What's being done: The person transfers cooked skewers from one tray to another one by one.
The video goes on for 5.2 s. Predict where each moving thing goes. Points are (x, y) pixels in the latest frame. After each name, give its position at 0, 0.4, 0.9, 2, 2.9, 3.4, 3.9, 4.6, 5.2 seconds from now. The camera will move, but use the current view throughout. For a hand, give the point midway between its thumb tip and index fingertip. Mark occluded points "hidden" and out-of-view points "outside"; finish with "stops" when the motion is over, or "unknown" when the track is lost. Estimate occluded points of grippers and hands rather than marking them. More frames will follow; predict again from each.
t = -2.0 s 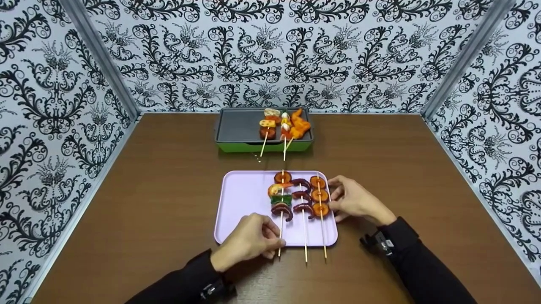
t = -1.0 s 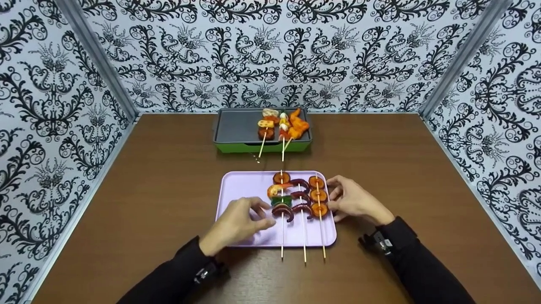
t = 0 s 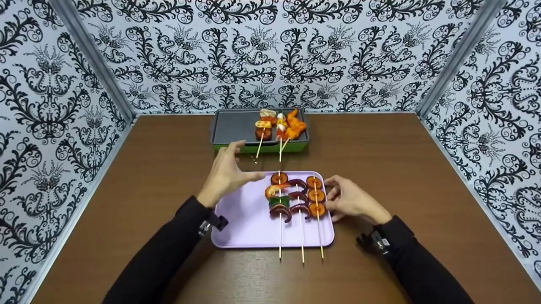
lotus root slice skewer: (264, 127) (264, 127) (264, 127) (264, 126) (263, 124) (261, 122) (259, 127) (257, 136) (255, 147)
left hand: (255, 160) (257, 147) (261, 139) (264, 147) (263, 144) (262, 146) (260, 153) (258, 165) (257, 180)

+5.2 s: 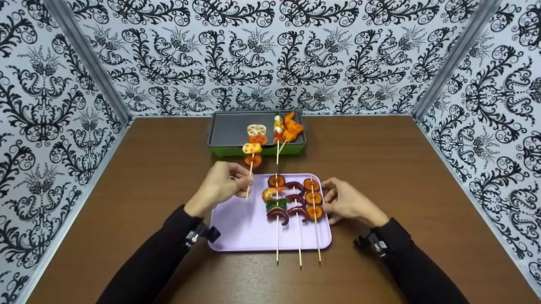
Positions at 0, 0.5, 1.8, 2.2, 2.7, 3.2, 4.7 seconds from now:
lotus root slice skewer: (252, 149) (255, 164) (257, 193) (257, 200) stops
left hand: (254, 183) (255, 198) (258, 231) (259, 236) (262, 240) (263, 239) (261, 188)

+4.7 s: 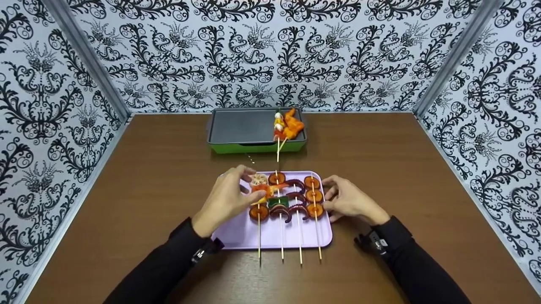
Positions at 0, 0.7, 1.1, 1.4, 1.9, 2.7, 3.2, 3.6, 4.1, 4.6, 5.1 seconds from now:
left hand: (261, 186) (269, 162) (275, 154) (277, 152) (280, 147) (281, 153) (280, 153) (279, 152) (279, 150) (275, 148) (271, 152)

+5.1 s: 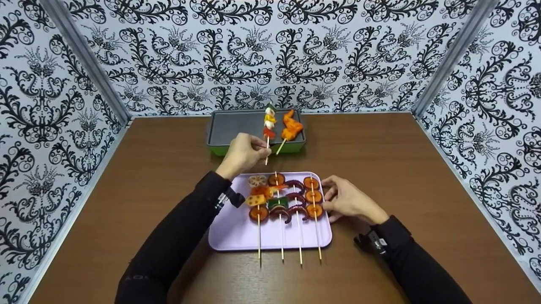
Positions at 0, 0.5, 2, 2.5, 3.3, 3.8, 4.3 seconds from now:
mushroom and bell pepper skewer: (269, 125) (265, 128) (248, 146) (243, 162) (239, 188) (240, 200) (241, 204)
left hand: (270, 153) (266, 157) (249, 179) (244, 199) (239, 227) (241, 239) (242, 242)

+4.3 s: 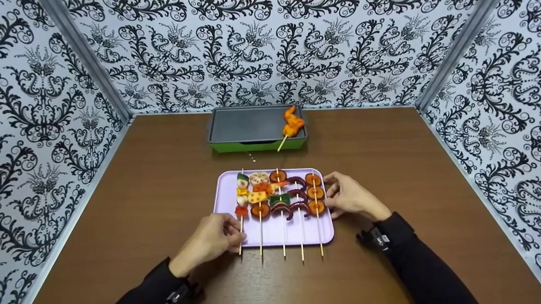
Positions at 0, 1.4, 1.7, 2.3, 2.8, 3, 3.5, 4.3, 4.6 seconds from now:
left hand: (244, 239) (237, 209) (244, 188) (256, 166) (268, 156) (272, 153) (280, 147) (288, 143) (287, 143)

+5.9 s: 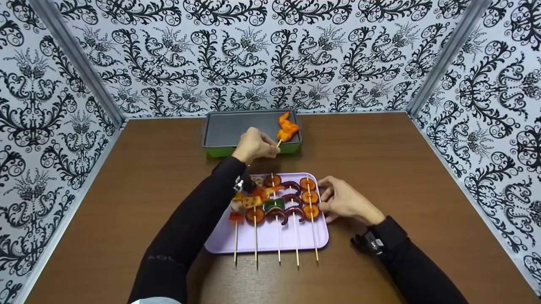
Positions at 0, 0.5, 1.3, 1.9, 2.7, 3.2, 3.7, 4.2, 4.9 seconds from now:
orange chicken wing skewer: (287, 130) (288, 129) (281, 125) (273, 128) (251, 142) (241, 153) (232, 162) (224, 173) (224, 194)
left hand: (279, 152) (279, 151) (274, 152) (263, 158) (244, 176) (235, 190) (225, 201) (219, 212) (217, 234)

